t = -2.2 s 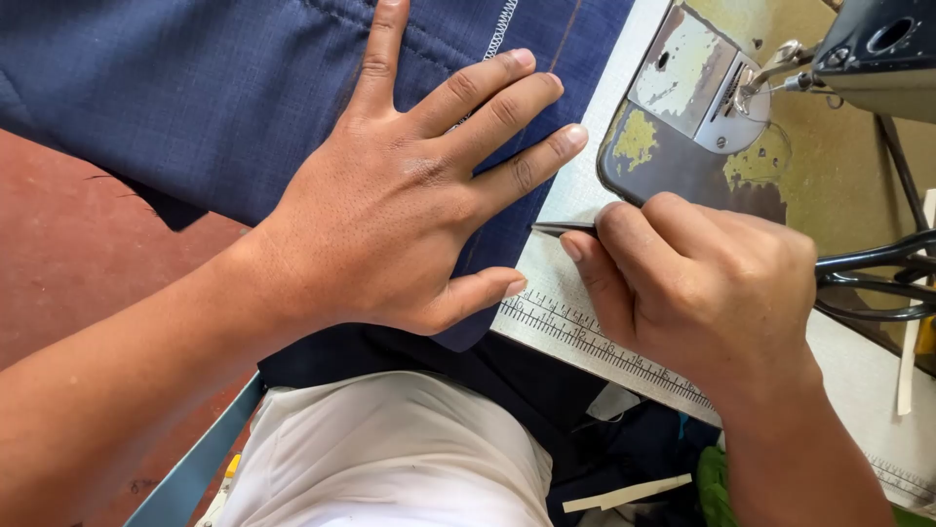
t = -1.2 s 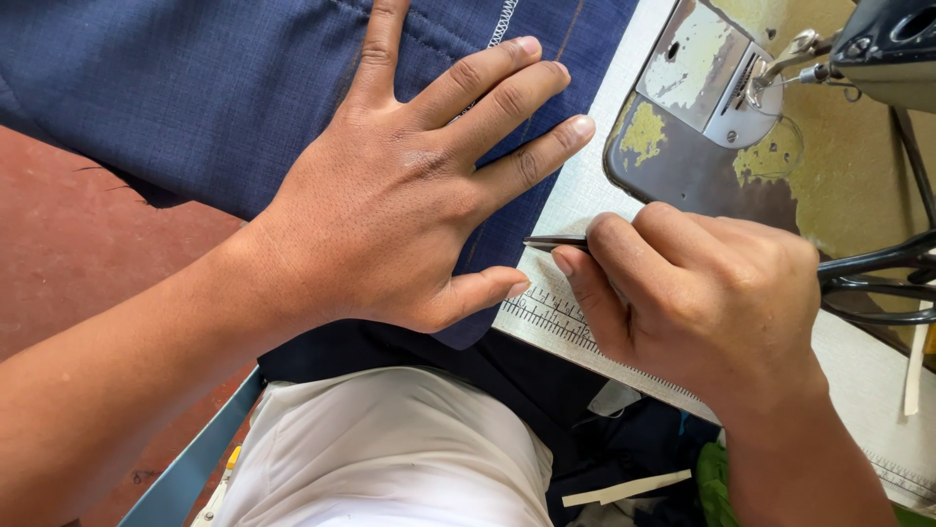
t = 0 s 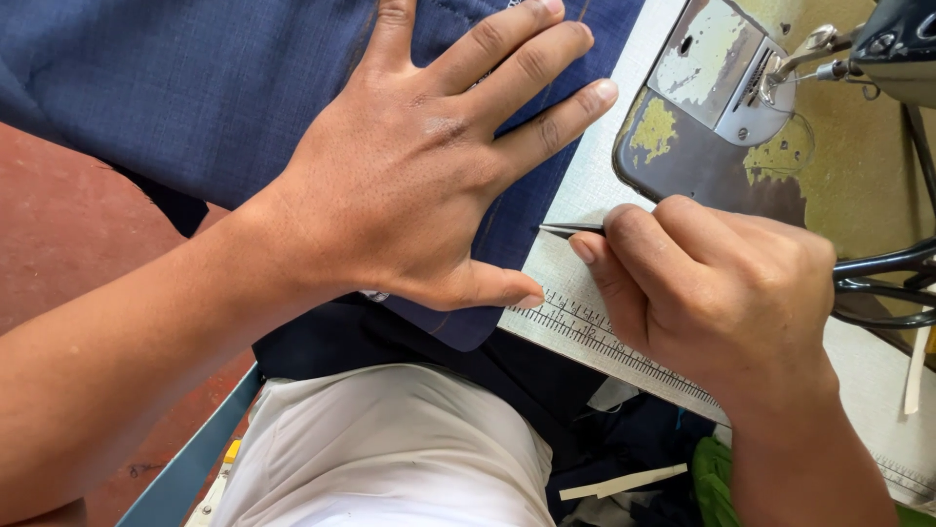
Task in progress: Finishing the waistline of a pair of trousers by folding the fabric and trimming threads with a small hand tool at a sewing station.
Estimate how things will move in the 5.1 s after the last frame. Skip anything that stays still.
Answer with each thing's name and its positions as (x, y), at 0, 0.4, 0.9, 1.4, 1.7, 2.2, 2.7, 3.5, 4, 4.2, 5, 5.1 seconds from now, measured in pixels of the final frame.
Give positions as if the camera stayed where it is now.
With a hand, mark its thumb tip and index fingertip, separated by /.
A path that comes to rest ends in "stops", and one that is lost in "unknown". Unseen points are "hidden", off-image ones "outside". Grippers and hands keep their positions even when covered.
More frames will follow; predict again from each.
navy blue trousers: (256, 95) (262, 98) (265, 85) (242, 73) (269, 81) (261, 98) (260, 81) (263, 80) (278, 77) (276, 69) (288, 83) (286, 84)
black-handled tailor's scissors: (842, 274) (843, 271) (842, 278) (837, 273) (836, 279) (846, 279) (848, 283) (858, 274) (860, 277) (856, 276) (863, 278) (866, 280)
left hand: (552, 303)/(603, 89) (554, 302)/(607, 70) (555, 311)/(607, 74) (553, 313)/(613, 72) (526, 295)/(566, 154) (544, 280)/(583, 124) (552, 292)/(588, 129) (556, 276)/(607, 83) (548, 272)/(609, 81) (549, 272)/(611, 82) (550, 305)/(588, 146) (549, 299)/(594, 134)
right hand: (592, 225)/(644, 261) (579, 233)/(642, 275) (576, 233)/(643, 279) (575, 234)/(637, 272) (567, 233)/(634, 268) (579, 231)/(648, 278) (570, 233)/(640, 277) (584, 220)/(650, 256) (586, 226)/(656, 276) (581, 226)/(649, 274) (586, 224)/(645, 258) (587, 226)/(650, 264)

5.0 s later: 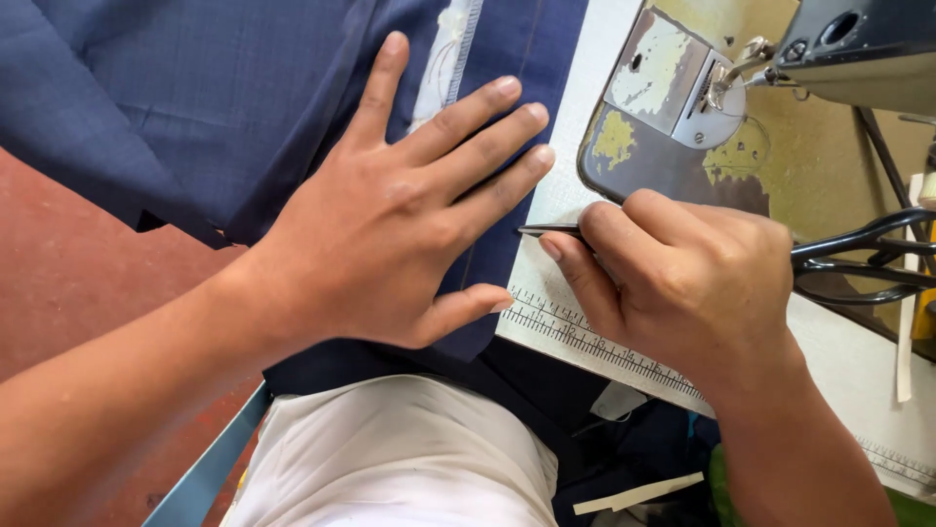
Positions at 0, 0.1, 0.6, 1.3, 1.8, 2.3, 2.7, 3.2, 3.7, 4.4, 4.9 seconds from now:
navy blue trousers: (271, 114) (270, 115) (287, 111) (276, 112) (284, 118) (288, 118) (299, 120) (294, 125) (295, 127) (284, 113) (287, 112)
left hand: (520, 301)/(545, 154) (520, 296)/(550, 143) (522, 286)/(548, 137) (519, 288)/(552, 136) (520, 288)/(551, 141) (526, 279)/(556, 130) (514, 289)/(541, 157) (526, 296)/(560, 157) (524, 297)/(555, 154) (528, 290)/(563, 119) (531, 289)/(566, 117)
right hand: (552, 225)/(611, 254) (554, 227)/(616, 260) (551, 230)/(621, 267) (551, 232)/(622, 269) (547, 231)/(621, 273) (548, 223)/(616, 263) (563, 214)/(634, 251) (554, 236)/(626, 270) (548, 235)/(626, 276) (558, 234)/(613, 253) (553, 239)/(625, 276)

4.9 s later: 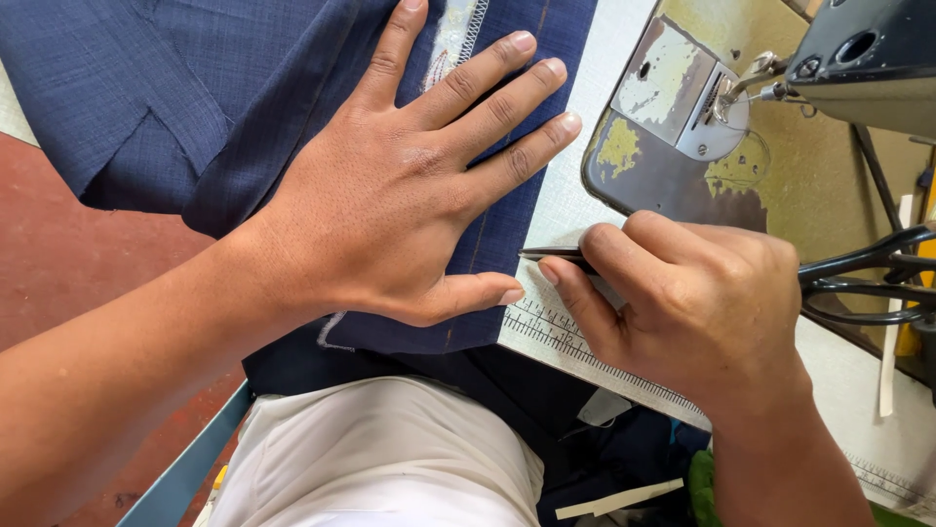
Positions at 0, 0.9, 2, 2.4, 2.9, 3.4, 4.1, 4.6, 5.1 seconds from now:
navy blue trousers: (285, 102) (276, 118) (278, 124) (281, 127) (275, 132) (272, 135) (272, 138) (271, 136) (261, 137)
black-handled tailor's scissors: (812, 278) (808, 276) (807, 276) (799, 278) (792, 272) (795, 274) (783, 267) (782, 268) (808, 268)
left hand: (533, 297)/(574, 122) (517, 298)/(556, 167) (519, 302)/(554, 167) (518, 297)/(554, 167) (505, 284)/(555, 164) (491, 284)/(553, 168) (492, 281)/(554, 164) (502, 270)/(555, 148) (502, 278)/(548, 106)
right hand: (555, 246)/(625, 286) (553, 244)/(628, 281) (550, 246)/(630, 285) (546, 249)/(620, 287) (549, 250)/(620, 287) (541, 270)/(622, 306) (533, 271)/(610, 303) (535, 274)/(615, 303) (551, 270)/(636, 303)

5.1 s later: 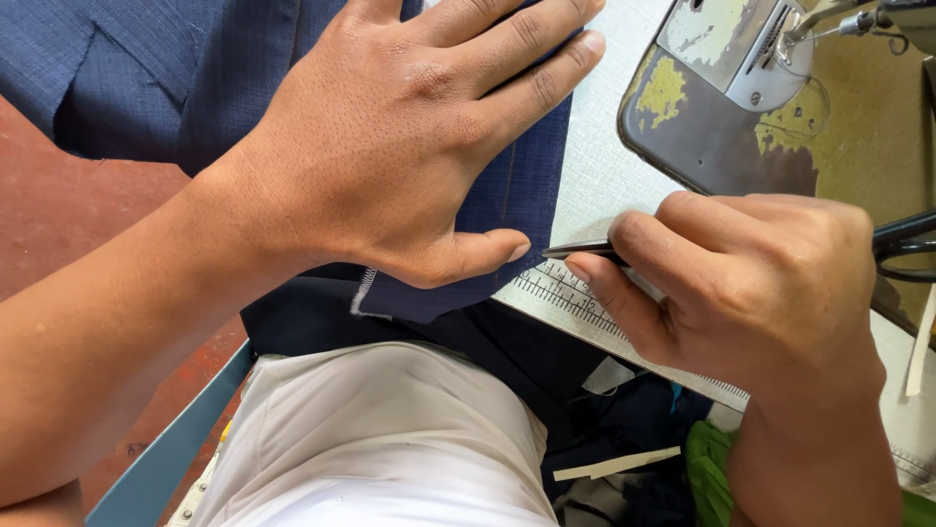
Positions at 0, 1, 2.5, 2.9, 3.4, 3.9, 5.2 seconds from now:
navy blue trousers: (256, 73) (256, 80) (267, 129) (264, 146) (264, 145) (266, 135) (304, 87)
black-handled tailor's scissors: (882, 243) (856, 222) (856, 324) (853, 344) (832, 346) (822, 340) (851, 264)
left hand: (522, 245)/(588, 46) (526, 248)/(589, 50) (551, 237)/(593, 73) (559, 237)/(581, 73) (555, 239)/(583, 74) (555, 252)/(593, 73) (545, 327)/(591, 121)
right hand: (578, 237)/(670, 277) (567, 241)/(658, 265) (580, 285)/(621, 294) (579, 279)/(640, 315) (575, 277)/(616, 301) (567, 346)/(603, 323) (551, 282)/(568, 286)

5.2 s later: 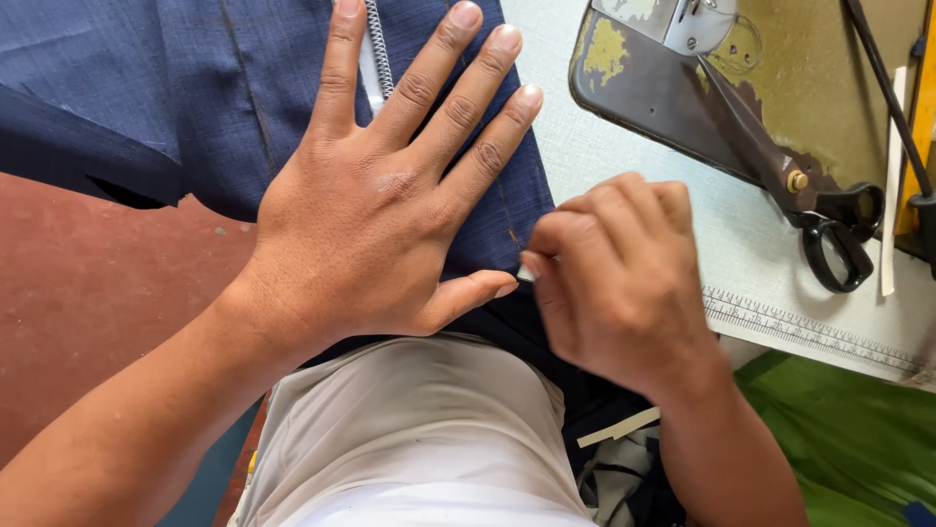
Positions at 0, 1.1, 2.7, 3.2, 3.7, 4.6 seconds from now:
navy blue trousers: (271, 102) (198, 2) hidden (405, 15) (155, 36) (162, 54)
left hand: (529, 285)/(537, 90) (481, 227)/(480, 243) unknown
right hand: (528, 243)/(545, 245) (546, 262)/(560, 228) (649, 402)/(608, 410) (620, 400)/(630, 436) (622, 428)/(614, 384) outside/(628, 60)

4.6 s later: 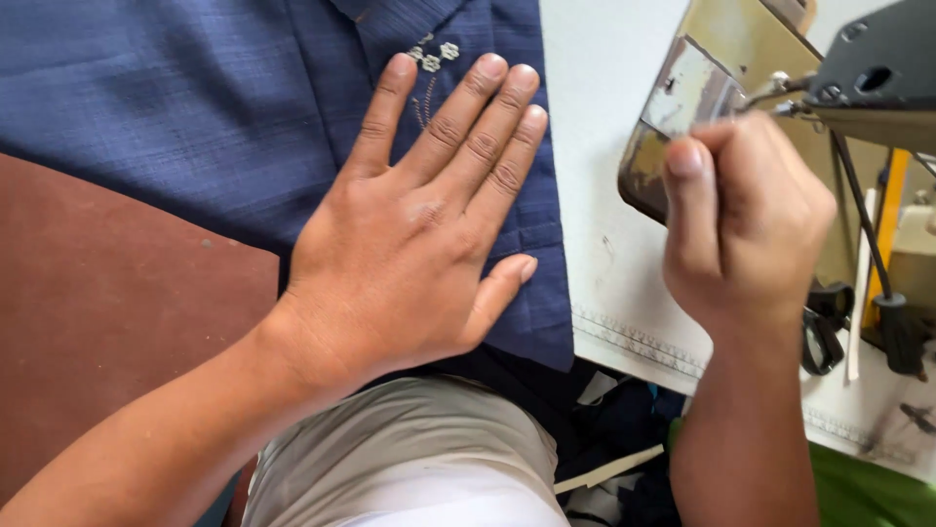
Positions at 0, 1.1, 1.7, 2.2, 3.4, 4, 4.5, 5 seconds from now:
navy blue trousers: (285, 139) (295, 152) (302, 162) (296, 135) (331, 99) (282, 129) (298, 133) (325, 141)
left hand: (533, 267)/(544, 111) (536, 260)/(542, 107) (539, 259)/(550, 107) (542, 258)/(594, 148) (568, 254)/(546, 259) (543, 212)/(528, 249) (520, 228)/(556, 182) (527, 227)/(582, 166)
right hand: (688, 139)/(682, 187) (568, 218)/(565, 231) (584, 244)/(595, 239) (610, 229)/(618, 255) (568, 276)/(562, 280) (589, 287)/(590, 308) (652, 334)/(641, 332) (599, 224)/(598, 248)

